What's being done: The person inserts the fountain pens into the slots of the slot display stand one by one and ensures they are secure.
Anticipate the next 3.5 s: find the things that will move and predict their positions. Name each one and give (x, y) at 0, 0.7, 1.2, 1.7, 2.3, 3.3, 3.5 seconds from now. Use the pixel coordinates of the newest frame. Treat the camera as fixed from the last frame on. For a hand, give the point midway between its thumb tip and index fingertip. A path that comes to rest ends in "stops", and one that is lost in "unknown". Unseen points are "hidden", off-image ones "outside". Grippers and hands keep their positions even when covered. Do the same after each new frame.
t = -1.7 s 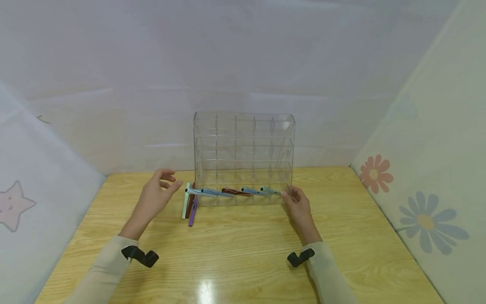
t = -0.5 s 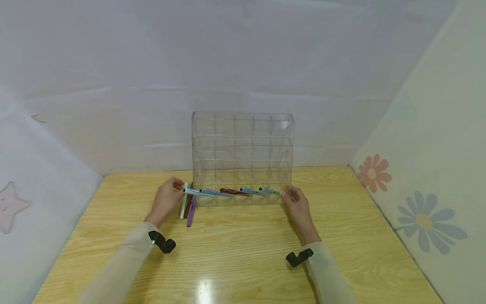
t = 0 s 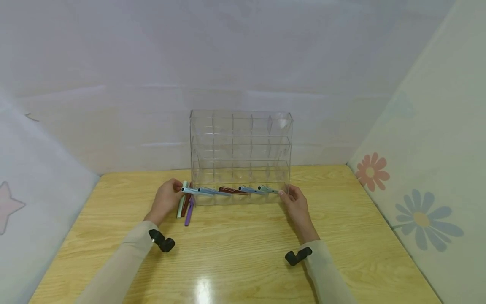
pale mint green fountain pen: (181, 200) (173, 204) (167, 207) (159, 199) (147, 188) (177, 157) (192, 157)
left hand: (177, 189) (172, 190) (168, 189) (157, 184) (145, 171) (169, 153) (183, 154)

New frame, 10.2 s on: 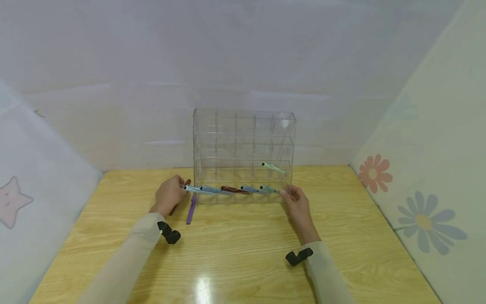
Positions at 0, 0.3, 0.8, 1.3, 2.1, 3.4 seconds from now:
dark red fountain pen: (179, 198) (180, 198) (166, 197) (150, 187) (163, 168) (219, 158)
left hand: (178, 189) (178, 188) (166, 183) (148, 172) (154, 146) (208, 149)

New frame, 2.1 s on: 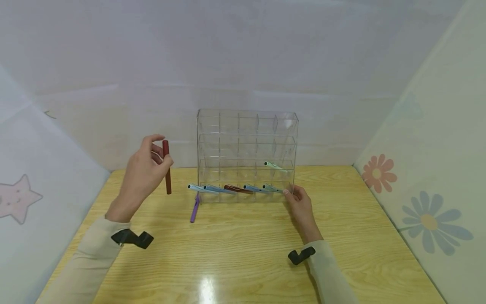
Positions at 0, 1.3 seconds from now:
dark red fountain pen: (167, 167) (221, 157)
left hand: (159, 146) (211, 148)

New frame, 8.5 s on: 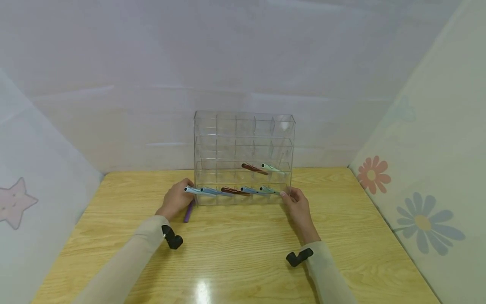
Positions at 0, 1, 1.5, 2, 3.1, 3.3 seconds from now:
purple fountain pen: (189, 209) (175, 196) (169, 179) (171, 169) (190, 152) (197, 151)
left hand: (188, 190) (172, 180) (162, 164) (166, 154) (183, 140) (188, 141)

